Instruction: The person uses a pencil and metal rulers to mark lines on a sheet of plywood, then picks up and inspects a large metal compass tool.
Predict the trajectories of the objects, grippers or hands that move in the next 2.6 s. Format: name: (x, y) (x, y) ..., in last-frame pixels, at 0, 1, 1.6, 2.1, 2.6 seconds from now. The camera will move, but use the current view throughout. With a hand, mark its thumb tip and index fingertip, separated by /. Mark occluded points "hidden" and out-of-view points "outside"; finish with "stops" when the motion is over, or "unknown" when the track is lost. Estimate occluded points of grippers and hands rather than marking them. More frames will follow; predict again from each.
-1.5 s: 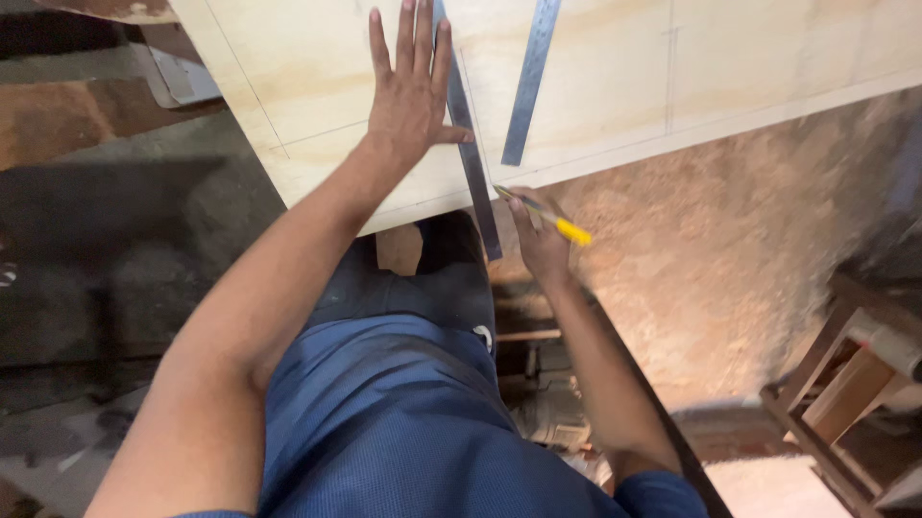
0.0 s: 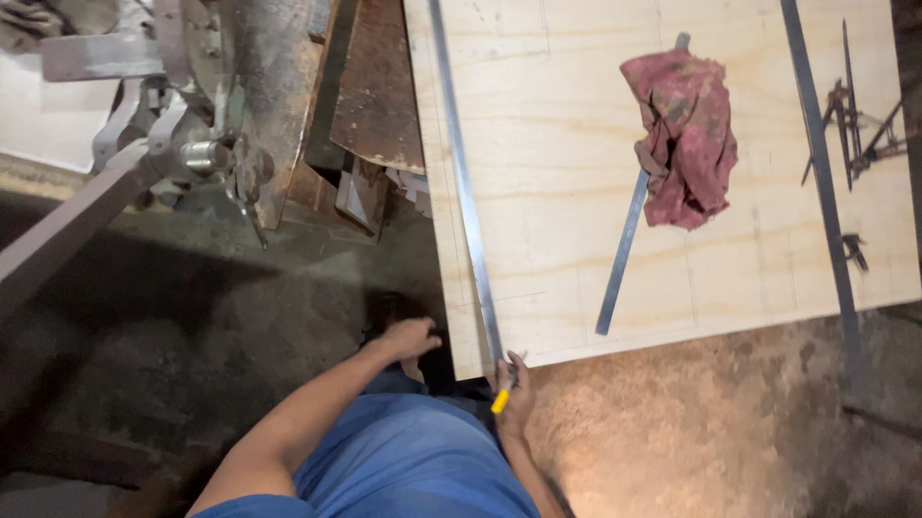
pen with yellow cap: (506, 388) (507, 394) (505, 389) (498, 403) (492, 405)
long steel ruler: (461, 173) (456, 274) (455, 272) (449, 199) (443, 150)
left hand: (439, 342)/(431, 327) (459, 312)/(446, 254) (460, 311)/(445, 253) (469, 265)/(455, 202) (435, 95)/(434, 26)
right hand: (500, 366)/(506, 357) (486, 367)/(491, 363) (481, 365)/(485, 361) (479, 372)/(482, 368) (482, 382)/(486, 381)

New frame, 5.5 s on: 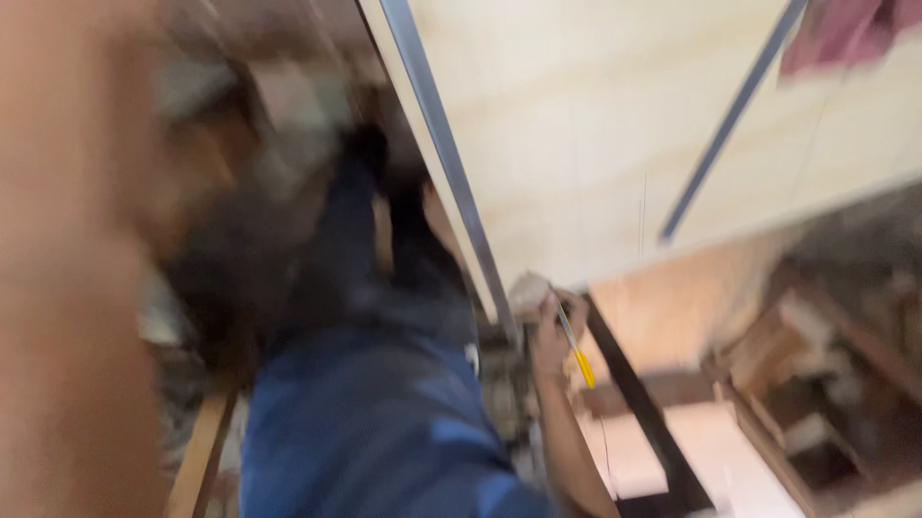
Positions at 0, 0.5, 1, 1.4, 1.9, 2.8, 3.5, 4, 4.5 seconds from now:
pen with yellow cap: (572, 340) outside outside outside outside outside outside (487, 273) (491, 274)
long steel ruler: (437, 118) outside outside outside outside outside outside outside (450, 171)
right hand: (550, 294)/(557, 290) outside outside outside outside outside outside (484, 239)/(471, 219) (491, 251)/(478, 227)

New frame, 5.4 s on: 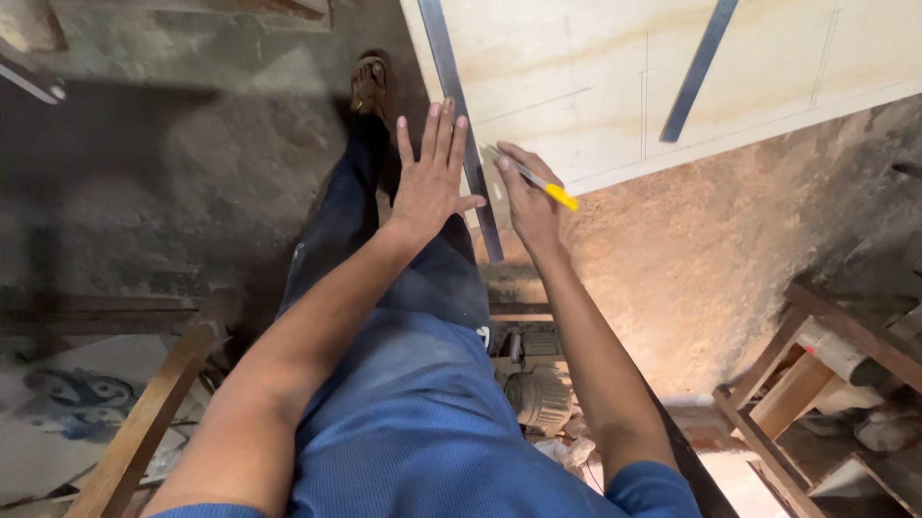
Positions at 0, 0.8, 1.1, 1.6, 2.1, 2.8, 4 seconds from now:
pen with yellow cap: (534, 178) (522, 177) (529, 238) (521, 154) (517, 152) (547, 284) outside
long steel ruler: (445, 65) (451, 86) (452, 85) (451, 75) (444, 64) (473, 50) outside
medium steel ruler: (705, 58) (705, 58) (705, 58) (705, 58) (705, 58) (705, 58) outside
left hand: (483, 205)/(460, 116) (481, 204)/(458, 116) (483, 205)/(458, 116) (480, 205)/(458, 116) (480, 206)/(456, 119) (456, 216)/(421, 175) outside
right hand: (504, 155)/(502, 140) (493, 165)/(494, 153) (505, 225)/(504, 211) (491, 154)/(493, 149) (486, 152)/(488, 146) (536, 257)/(525, 263) outside

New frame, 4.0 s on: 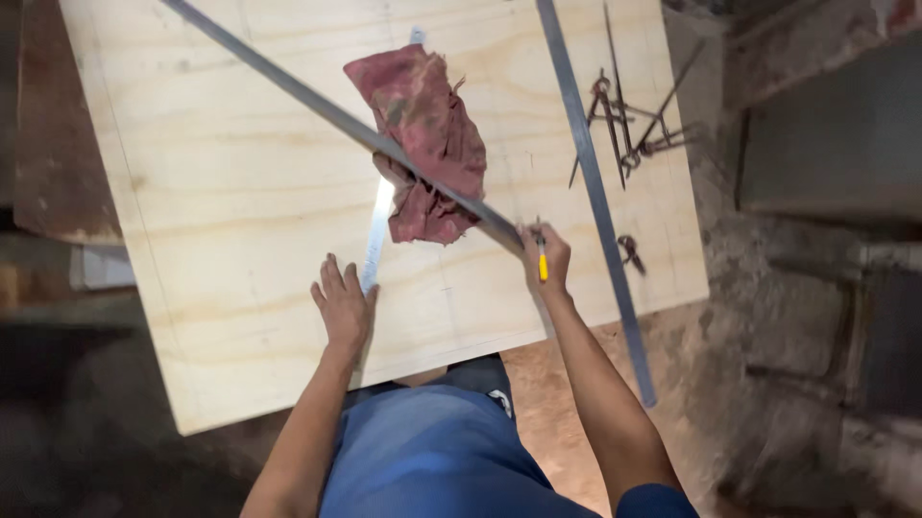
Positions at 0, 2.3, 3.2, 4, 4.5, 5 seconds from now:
pen with yellow cap: (542, 252) (423, 195) (451, 405) (266, 389) (194, 332) (188, 332)
long steel ruler: (339, 118) (340, 15) (340, 15) hidden hidden hidden
medium steel ruler: (385, 194) (441, 255) stops
short steel ruler: hidden hidden (220, 389) (166, 332) (142, 324) (152, 325)
red stained rag: (425, 144) (429, 139) (404, 183) stops
left hand: (372, 284)/(349, 262) outside (220, 397)/(222, 394) (163, 338)/(165, 341) (176, 352)/(137, 307) (187, 354)/(136, 307)
right hand: (522, 225)/(528, 229) (405, 191)/(417, 159) (420, 409)/(435, 399) (226, 370)/(233, 366) (164, 328)/(171, 321) (159, 329)/(165, 326)

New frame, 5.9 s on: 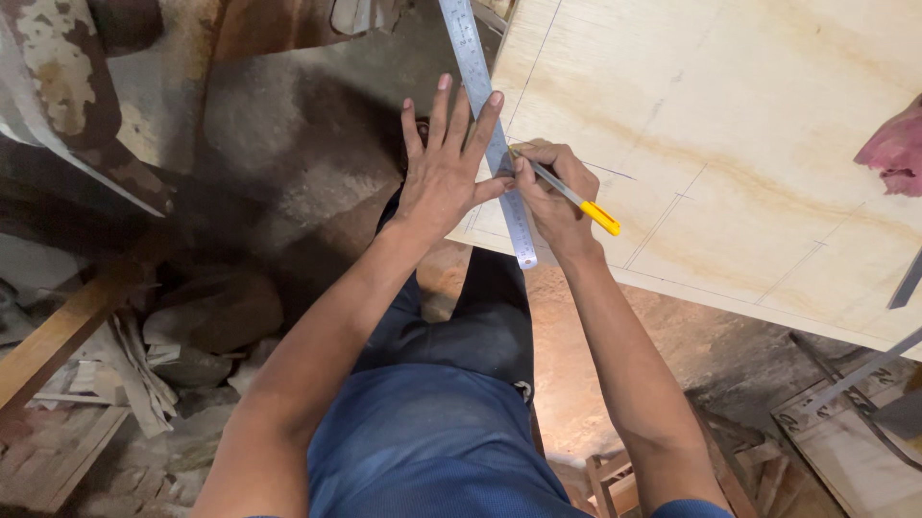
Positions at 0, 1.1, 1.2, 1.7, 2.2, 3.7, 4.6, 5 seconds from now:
pen with yellow cap: (566, 193) (564, 197) (559, 198) (680, 287) (677, 265) (682, 265) (679, 265) (694, 277)
short steel ruler: (488, 122) (492, 131) (490, 136) (578, 171) (660, 189) (658, 192) (660, 191) (651, 151)
left hand: (514, 190)/(494, 97) (512, 190)/(495, 95) (509, 190)/(493, 95) (546, 228)/(605, 143) (617, 222)/(706, 178) (609, 219)/(711, 182) (608, 219)/(712, 182) (634, 217)/(684, 120)
right hand: (518, 160)/(526, 155) (517, 159)/(523, 153) (516, 160)/(522, 152) (674, 237)/(675, 233) (666, 217)/(675, 217) (674, 213)/(685, 216) (673, 214)/(682, 216) (675, 237)/(672, 233)

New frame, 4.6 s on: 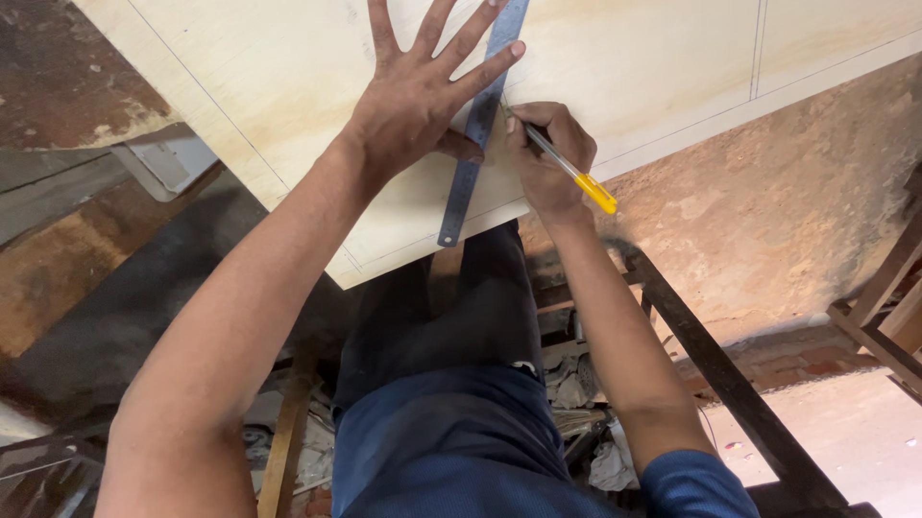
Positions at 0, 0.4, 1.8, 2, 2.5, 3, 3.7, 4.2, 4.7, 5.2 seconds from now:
pen with yellow cap: (562, 161) (601, 155) outside outside outside outside outside outside outside outside
short steel ruler: (486, 104) (425, 86) outside outside outside outside outside outside outside outside
left hand: (469, 166)/(522, 51) (490, 145)/(413, 37) (772, 19)/outside (772, 18)/outside (769, 22)/outside (763, 22)/outside (866, 52)/outside outside outside outside
right hand: (512, 118)/(521, 113) (536, 136)/(539, 129) outside outside outside outside outside outside outside outside

